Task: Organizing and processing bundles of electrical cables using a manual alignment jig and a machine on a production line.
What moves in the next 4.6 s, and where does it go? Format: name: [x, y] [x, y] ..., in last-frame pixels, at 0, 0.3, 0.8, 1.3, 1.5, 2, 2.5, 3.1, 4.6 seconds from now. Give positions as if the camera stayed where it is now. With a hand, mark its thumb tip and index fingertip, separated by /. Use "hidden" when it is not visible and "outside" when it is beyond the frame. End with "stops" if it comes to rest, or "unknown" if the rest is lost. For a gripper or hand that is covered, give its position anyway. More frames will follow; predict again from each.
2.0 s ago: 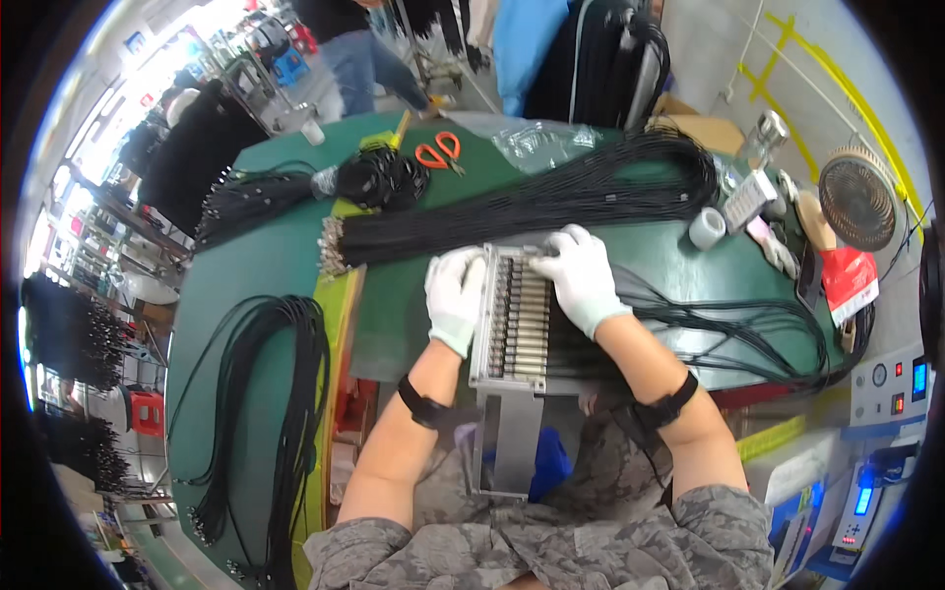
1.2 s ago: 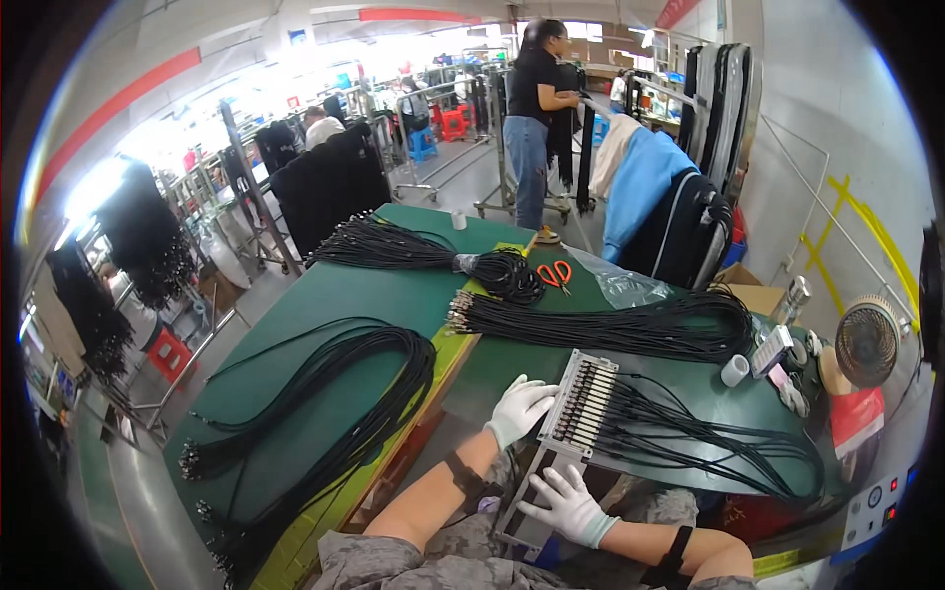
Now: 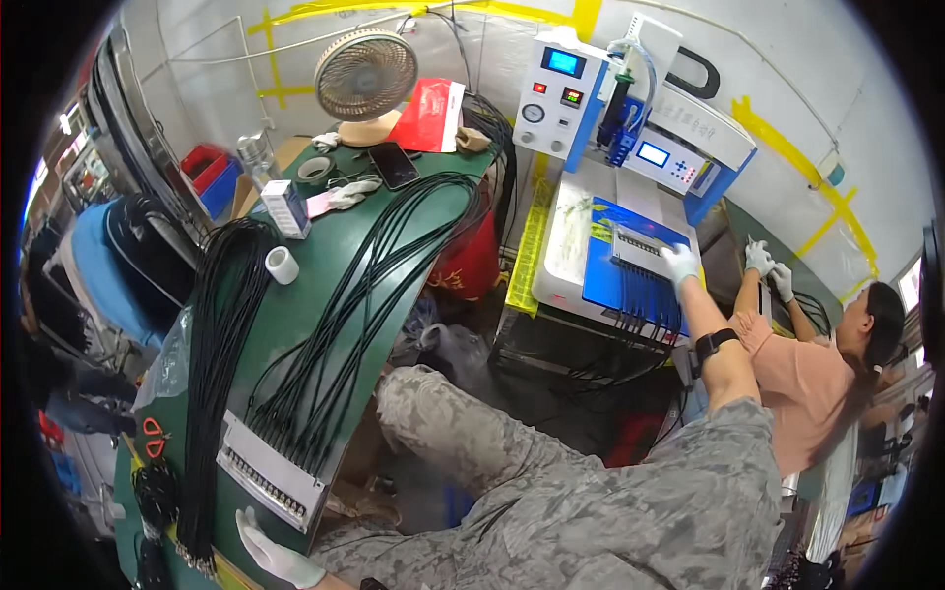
hinged metal cable jig: [272, 472] [272, 472] [272, 472] [272, 472] [253, 463] [249, 451] [421, 258] [664, 244] [647, 207]
hinged metal cable jig: [642, 254] [650, 261] [593, 259] [318, 446] [303, 467] [303, 465] [284, 439] [275, 428] [261, 437]
bunch of black cables: [359, 307] [359, 307] [359, 307] [359, 307] [387, 254] [399, 245] [545, 281] [655, 312] [660, 283]
bunch of black cables: [639, 324] [638, 330] [618, 313] [395, 432] [375, 429] [386, 424] [388, 426] [378, 423] [377, 437]
left hand: [251, 524]/[247, 511] [262, 517]/[253, 507] [382, 458]/[360, 431] [348, 483]/[320, 457] [329, 496]/[305, 470] [332, 511]/[298, 483] [297, 491]/[269, 459] [271, 470]/[262, 446] [253, 476]/[251, 466]
right hand: [634, 244]/[635, 237] [679, 254]/[685, 260] [644, 226]/[634, 228] [268, 381]/[266, 366] [243, 433]/[222, 412] [225, 456]/[225, 421] [636, 92]/[610, 58] [694, 235]/[693, 245] [692, 306]/[697, 290]

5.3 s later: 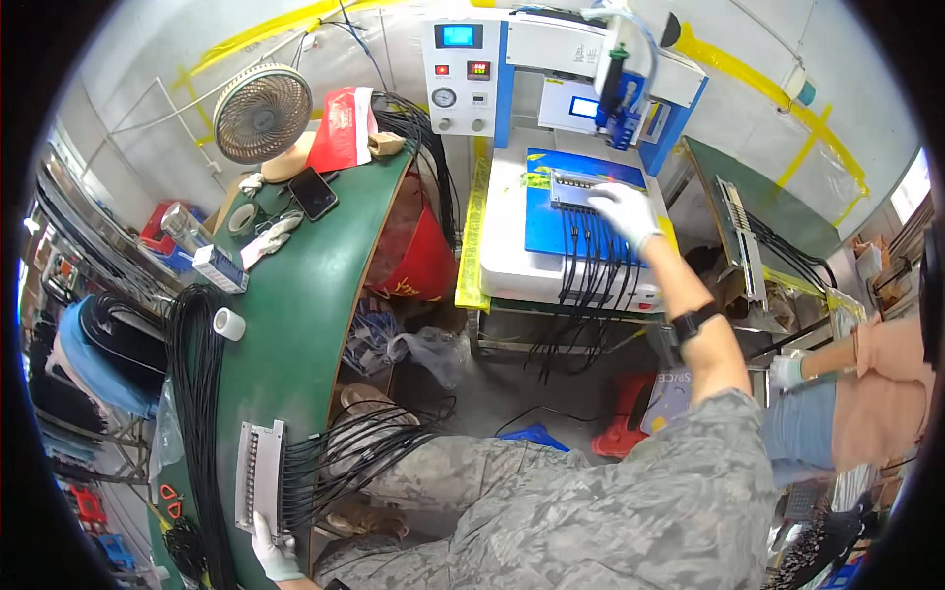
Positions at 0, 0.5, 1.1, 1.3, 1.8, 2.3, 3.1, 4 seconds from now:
bunch of black cables: [354, 454] [349, 464] [349, 467] [345, 480] [323, 503] [355, 430] [298, 484] [331, 519]
left hand: [260, 518]/[263, 511] [289, 527]/[273, 520] [294, 524]/[262, 524] [295, 535]/[262, 533] outside [309, 550]/[270, 557] [310, 543]/[265, 545] [315, 519]/[314, 469]
right hand: [592, 203]/[594, 193] [266, 417]/[281, 417] [270, 426]/[286, 412] [252, 438]/[266, 421] [309, 491]/[294, 488] [364, 396]/[357, 393] [293, 489]/[303, 499] [383, 523]/[382, 514]

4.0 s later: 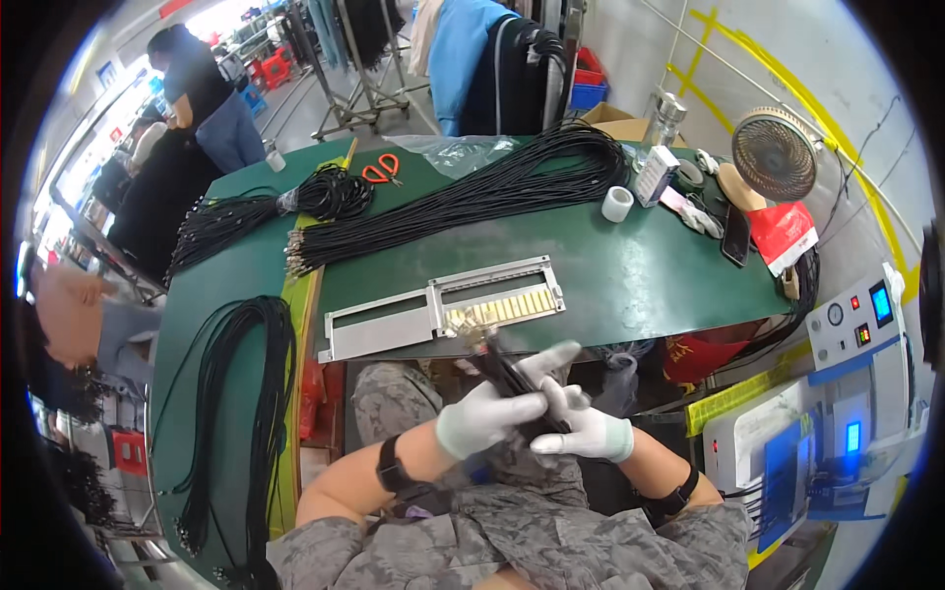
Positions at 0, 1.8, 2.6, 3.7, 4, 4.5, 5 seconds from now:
left hand: [548, 392]/[578, 365] [346, 419]/[350, 408] [381, 449]/[393, 441] [405, 452]/[411, 462] [396, 484]/[401, 494] [374, 402]/[374, 392] [421, 341]/[405, 295]
right hand: [535, 443]/[527, 431] [577, 331]/[571, 307] [571, 325]/[564, 301] unknown

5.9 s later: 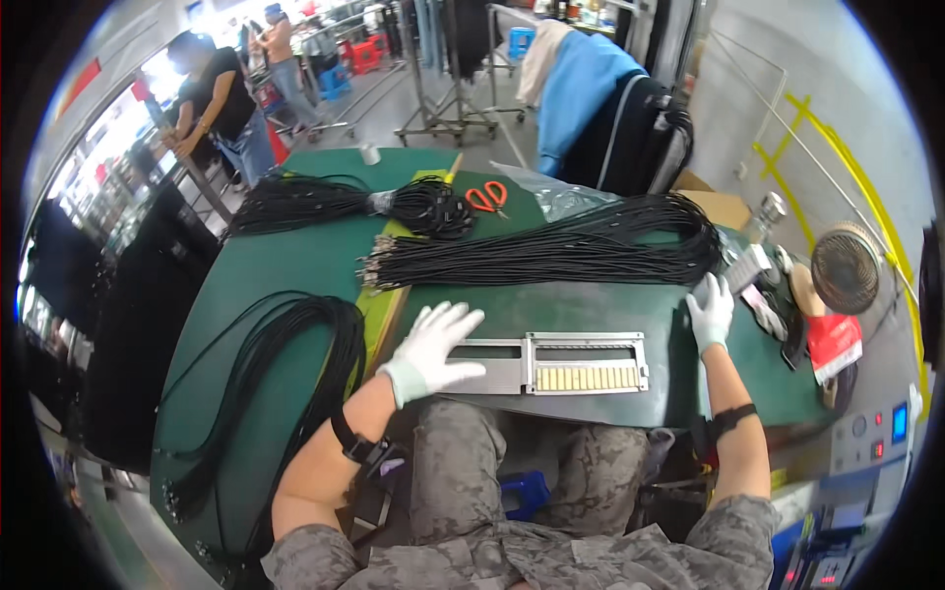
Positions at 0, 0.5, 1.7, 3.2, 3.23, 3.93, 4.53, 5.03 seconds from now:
small roll of clear wrapping film: [369, 153] [369, 153] [372, 151] [539, 361] [557, 357] [648, 340] stops
left hand: [478, 373]/[476, 313] [391, 306]/[373, 260] [368, 341]/[350, 300] [365, 323]/[352, 286] [364, 322]/[351, 286] [509, 370]/[504, 330] unknown
right hand: [688, 300]/[710, 274] [642, 266]/[654, 224] [375, 168]/[375, 151] [549, 340]/[527, 324] [564, 338]/[542, 322] [646, 333]/[641, 312] stops

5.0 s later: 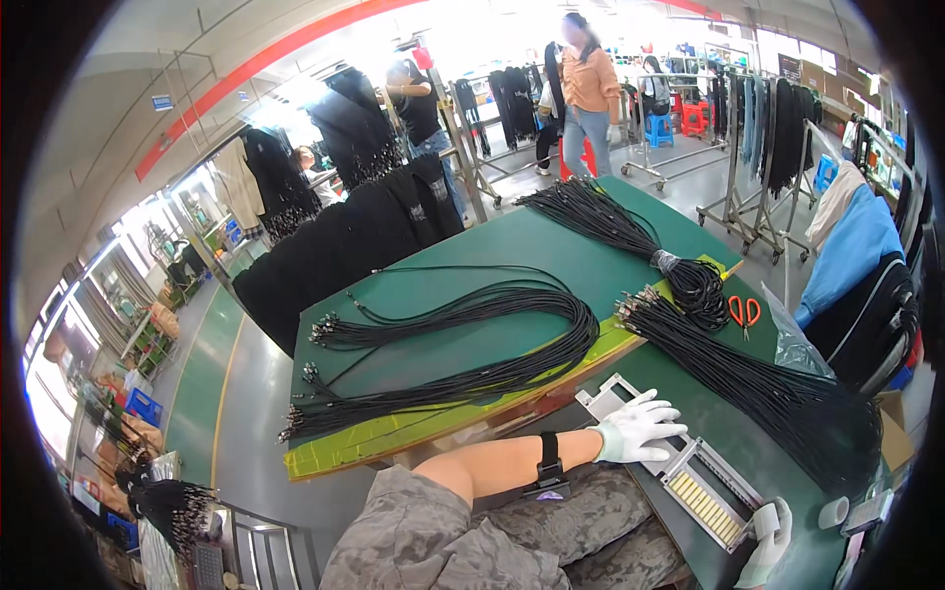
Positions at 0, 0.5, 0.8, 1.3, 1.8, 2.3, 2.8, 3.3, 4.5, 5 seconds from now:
small roll of clear wrapping film: [766, 521] [766, 520] [767, 520] [769, 520] [769, 521] [767, 519] [767, 521] [769, 519] [623, 560] hidden
right hand: [774, 515]/[780, 498] [772, 515]/[780, 497] [775, 512]/[781, 497] [775, 514]/[781, 496] [776, 514]/[781, 497] [778, 514]/[782, 496] [777, 513]/[783, 495] [777, 513]/[783, 495] [619, 549]/[613, 535] [618, 563]/[620, 549]

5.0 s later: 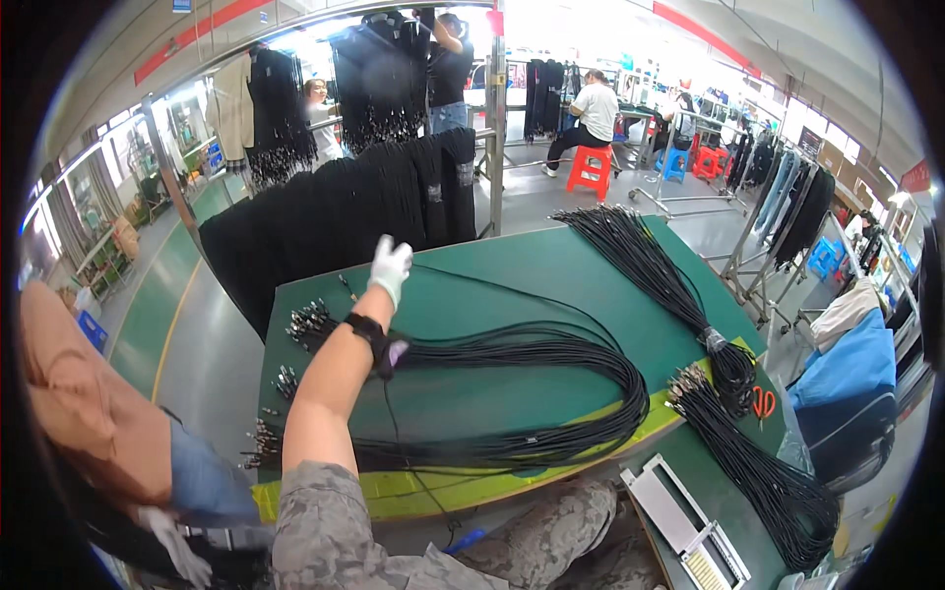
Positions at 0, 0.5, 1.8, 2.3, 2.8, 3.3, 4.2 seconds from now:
small roll of clear wrapping film: hidden hidden hidden hidden [709, 566] [724, 551] [717, 563]
left hand: [404, 241]/[400, 241] [454, 326]/[443, 302] [458, 326]/[447, 300] [468, 324]/[456, 299] [496, 344]/[484, 314] unknown
right hand: outside outside outside outside [701, 561]/[696, 550] [718, 546]/[718, 535] [709, 555]/[709, 547]

